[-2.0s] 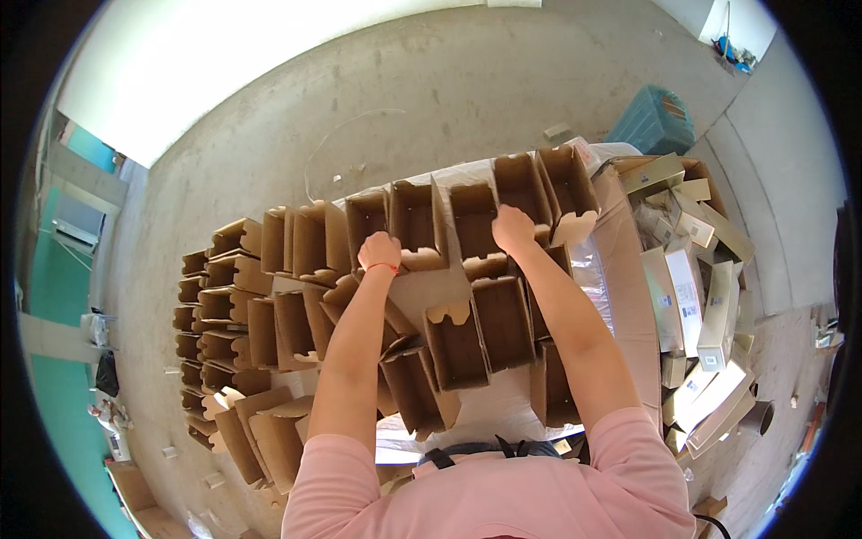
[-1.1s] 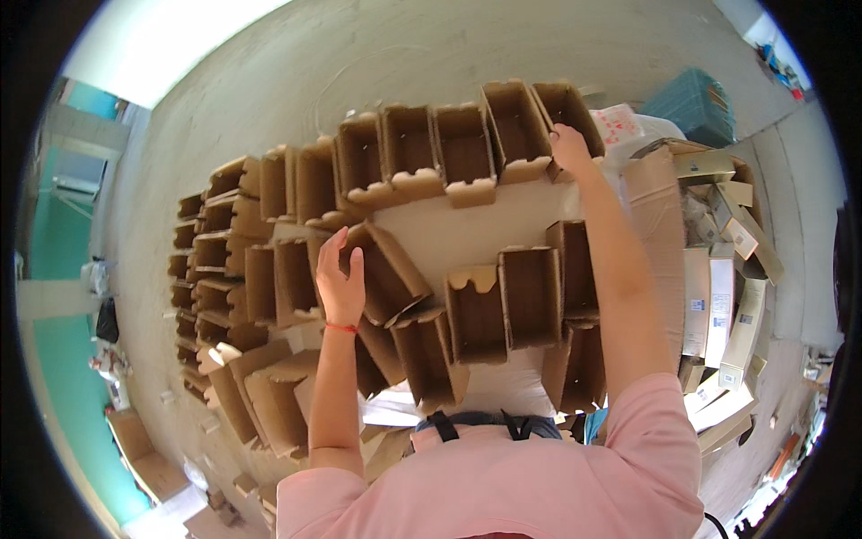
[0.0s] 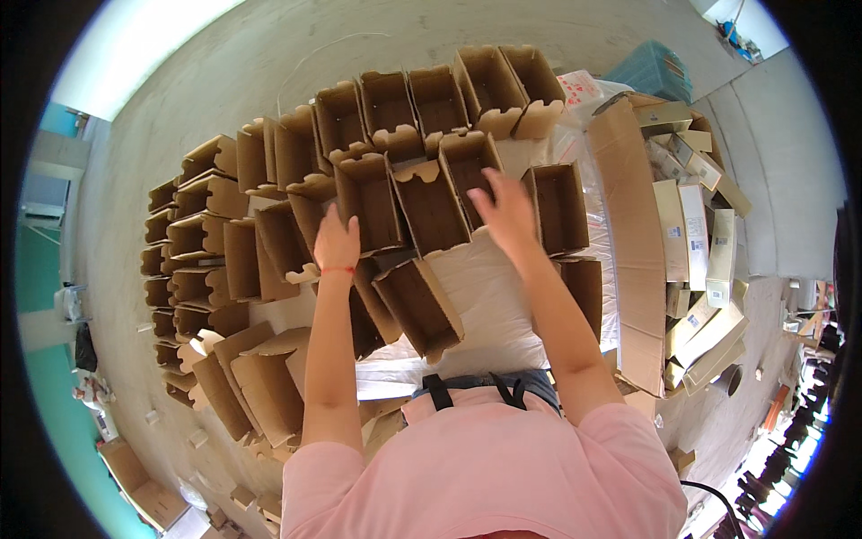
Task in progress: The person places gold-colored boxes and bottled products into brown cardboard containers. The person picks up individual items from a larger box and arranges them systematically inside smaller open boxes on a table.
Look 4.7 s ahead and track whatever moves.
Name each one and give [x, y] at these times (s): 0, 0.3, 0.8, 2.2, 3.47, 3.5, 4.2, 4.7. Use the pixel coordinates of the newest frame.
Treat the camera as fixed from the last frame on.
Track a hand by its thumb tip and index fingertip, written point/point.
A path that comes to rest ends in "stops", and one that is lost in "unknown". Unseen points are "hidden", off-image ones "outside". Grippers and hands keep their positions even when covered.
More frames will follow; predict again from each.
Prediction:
small open cardboard box: [558, 209] [554, 209] [526, 163] [526, 163] [526, 163] [526, 163] hidden hidden
small open cardboard box: [369, 313] [369, 313] [352, 302] [555, 257] stops
small open cardboard box: [419, 307] [419, 307] [419, 307] [601, 296] [600, 270] stops
large open cardboard box: [276, 384] [276, 384] [276, 384] [276, 384] [439, 345] [448, 346] [499, 296] [486, 285]
large open cardboard box: [226, 381] [226, 381] [226, 381] [226, 381] [242, 379] [244, 375] [398, 311] [394, 318]
left hand: [351, 217]/[335, 206] [346, 290]/[334, 272] [395, 326]/[375, 338] [586, 295]/[570, 302] [261, 378]/[258, 382] [266, 379]/[265, 385] [449, 337]/[437, 299] [472, 339]/[449, 305]
right hand: [481, 194]/[494, 172] [576, 204]/[579, 192] [586, 227]/[610, 202] [618, 301]/[625, 273] [503, 356]/[498, 329] [512, 361]/[507, 334] [549, 333]/[555, 311] [686, 296]/[717, 289]

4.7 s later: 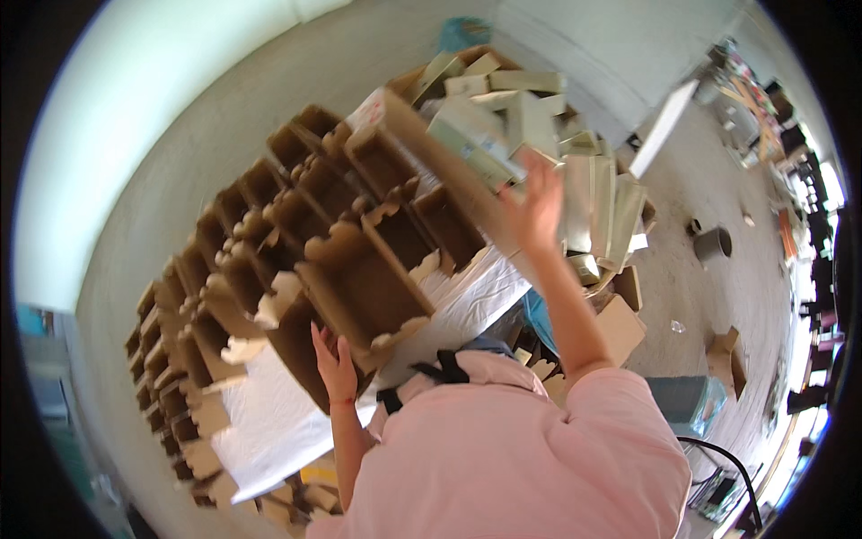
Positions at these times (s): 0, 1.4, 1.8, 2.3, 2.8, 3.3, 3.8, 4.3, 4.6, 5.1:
gold product box: hidden hidden [513, 368] [513, 368] [510, 360] [505, 368] [518, 355] [564, 303] [428, 290] [406, 378]
left hand: [345, 336]/[317, 318] [354, 399]/[358, 391] [401, 404]/[406, 403] [401, 384]/[403, 385] [409, 368]/[403, 366] [448, 353]/[432, 324] [451, 350]/[440, 324] [405, 329]/[405, 328] [430, 344]/[417, 331] [422, 414]/[407, 374]
right hand: [508, 188]/[526, 157] [456, 265]/[457, 252] [498, 416]/[503, 402] [480, 412]/[479, 405] [512, 370]/[514, 362] [506, 358]/[508, 335] [519, 351]/[525, 336] [604, 320]/[593, 295] [495, 304]/[486, 269] [404, 328]/[390, 304]

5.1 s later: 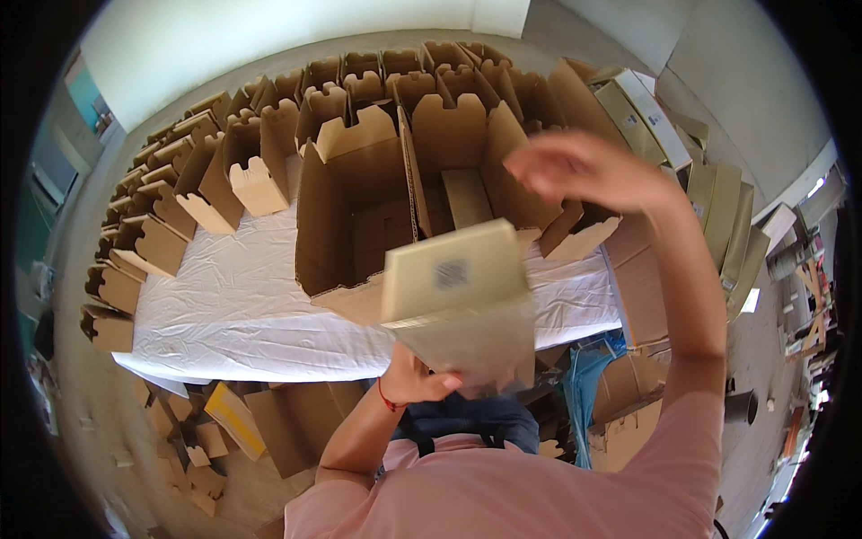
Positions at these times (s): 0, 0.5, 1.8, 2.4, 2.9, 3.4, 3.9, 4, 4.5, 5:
gold product box: [461, 307] [451, 309] [443, 205] [447, 198] stops
gold product box: [723, 222] [723, 222] [723, 222] [723, 222] [646, 153] [438, 187] stops
gold product box: hidden hidden hidden hidden [746, 273] [746, 273] [746, 273] [746, 273] [746, 273] [777, 233]
left hand: [457, 376]/[460, 309] [447, 386]/[449, 323] [491, 329]/[495, 306] [466, 362]/[477, 351] [474, 289]/[469, 239] [491, 324]/[495, 294] [476, 320]/[485, 293] [469, 314]/[476, 285] [456, 307]/[464, 282] [466, 312]/[473, 289]
right hand: [532, 192]/[514, 172] [500, 140]/[496, 152] [451, 233]/[447, 227] [726, 247]/[763, 228] [692, 190]/[695, 139] [446, 208]/[445, 179] [469, 208]/[473, 166] [559, 206]/[568, 169] [742, 271]/[768, 271] [768, 251]/[792, 239]

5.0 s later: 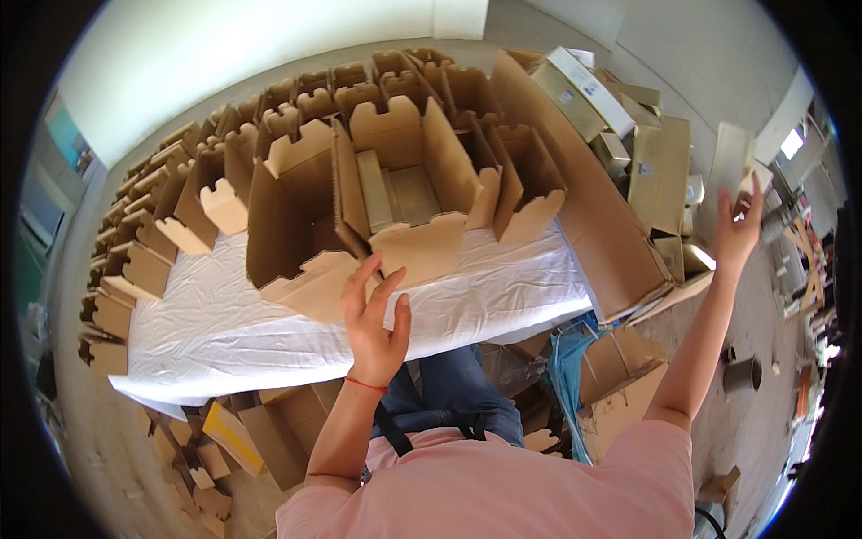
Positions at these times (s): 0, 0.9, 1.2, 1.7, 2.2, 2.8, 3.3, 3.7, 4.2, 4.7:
large open cardboard box: [407, 186] [407, 186] [407, 186] [407, 186] [407, 186] [407, 186] [407, 186] [402, 191] [491, 246] [414, 458]
gold product box: [374, 190] [374, 190] [374, 190] [374, 190] [374, 190] [374, 190] [374, 190] [374, 190] [397, 337] [427, 479]
gold product box: [730, 168] [418, 195] [414, 189] [414, 189] [414, 189] hidden hidden hidden hidden hidden
gold product box: [659, 175] [659, 175] [659, 175] [664, 169] [417, 129] [403, 166] [396, 178] [396, 169] [482, 268] [384, 487]
left hand: [402, 297]/[402, 273] [394, 324]/[397, 301] [380, 331]/[382, 311] [402, 335]/[404, 313] [403, 343]/[403, 322] [407, 348]/[408, 328] [379, 309]/[354, 270] [371, 318]/[359, 287] [358, 358]/[344, 321] [345, 490]/[318, 435]
right hand: [725, 191]/[750, 172] [414, 194]/[410, 191] [584, 119]/[596, 100] [663, 183]/[694, 177] [410, 119]/[427, 103] [390, 193]/[410, 160] [479, 157]/[495, 134] [449, 184]/[453, 190] [610, 286]/[595, 256] [496, 356]/[490, 329]

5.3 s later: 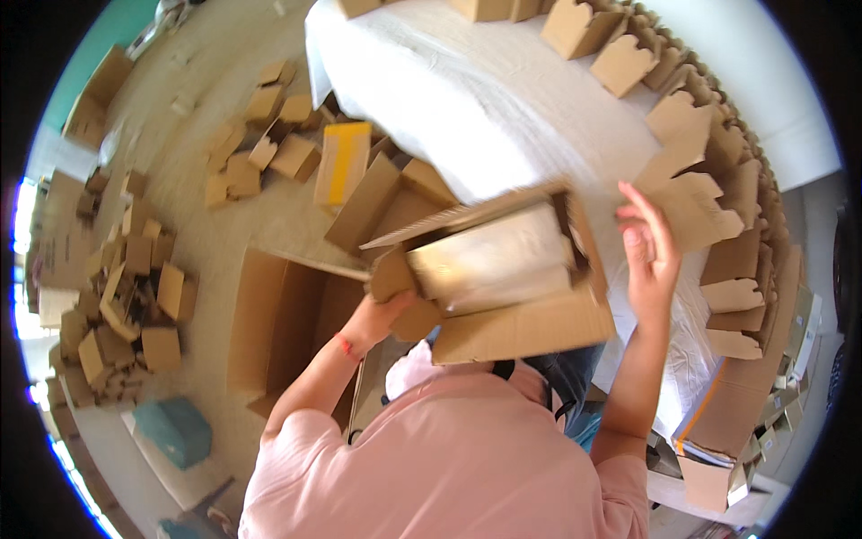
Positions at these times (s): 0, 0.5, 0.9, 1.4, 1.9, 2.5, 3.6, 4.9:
large open cardboard box: [492, 276] [507, 26] [526, 27] stops
large open cardboard box: [694, 182] [694, 182] [694, 182] [701, 176] [709, 238] [703, 259] [717, 280] [704, 259]
gold product box: [492, 260] [498, 21] hidden hidden hidden hidden hidden hidden
gold product box: [775, 404] [775, 404] [775, 404] [775, 404] [771, 398] [793, 304] [660, 297] [647, 268]
left hand: [409, 296]/[415, 285] [455, 39]/[459, 45] [574, 93]/[548, 59] [678, 139]/[664, 133] [688, 189]/[673, 186] [684, 223]/[682, 212] [696, 242]/[719, 212] [665, 223]/[677, 199]
right hand: [626, 225]/[629, 192] [611, 288]/[618, 266] [668, 321]/[678, 304] [704, 384]/[722, 371] [764, 399]/[780, 414] [817, 333]/[804, 310] [679, 270]/[684, 259] [660, 213]/[684, 231]

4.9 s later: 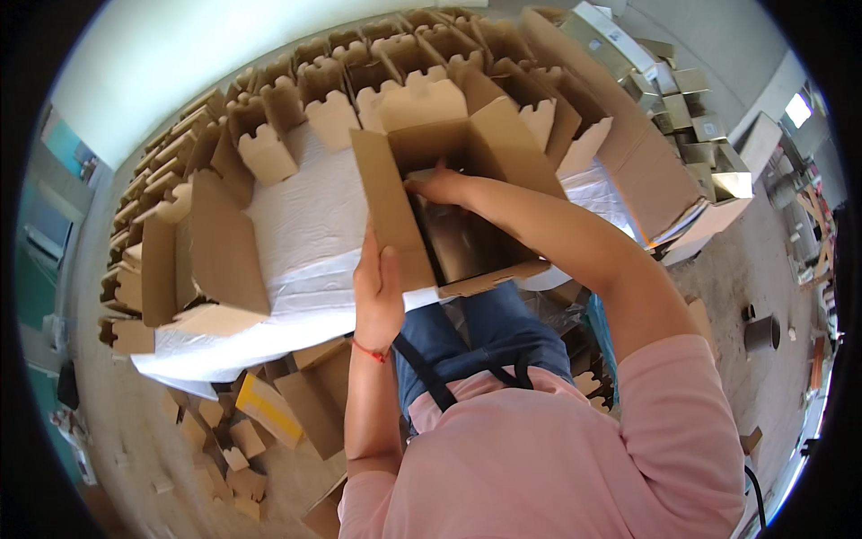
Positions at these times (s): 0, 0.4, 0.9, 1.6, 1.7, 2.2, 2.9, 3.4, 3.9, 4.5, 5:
large open cardboard box: [455, 189] [465, 179] [443, 192] [447, 197] [458, 216] [453, 189] [453, 185] [457, 180] [458, 187] [434, 197] [424, 203]
gold product box: [451, 236] [442, 241] [435, 229] stops
white and gold product box: [617, 38] [617, 38] [602, 26] [563, 50] [470, 154] [497, 197] [475, 213] [474, 216] [466, 216] stops
left hand: [386, 251]/[374, 217] [400, 249]/[367, 202] [379, 265]/[373, 240] [379, 263]/[376, 239] [383, 259]/[379, 236] [392, 251]/[385, 225] [392, 247]/[388, 225] [392, 247]/[391, 227] [386, 252]/[392, 233] [357, 272]/[369, 253] [350, 278]/[359, 257]
right hand: [404, 200]/[439, 167] [418, 205]/[418, 169] [611, 45]/[630, 32] outside [478, 116]/[486, 106] [451, 181]/[476, 167] [452, 209]/[462, 182] [494, 231]/[458, 181] [461, 231]/[453, 171] [629, 63]/[633, 58] [630, 65]/[647, 53]

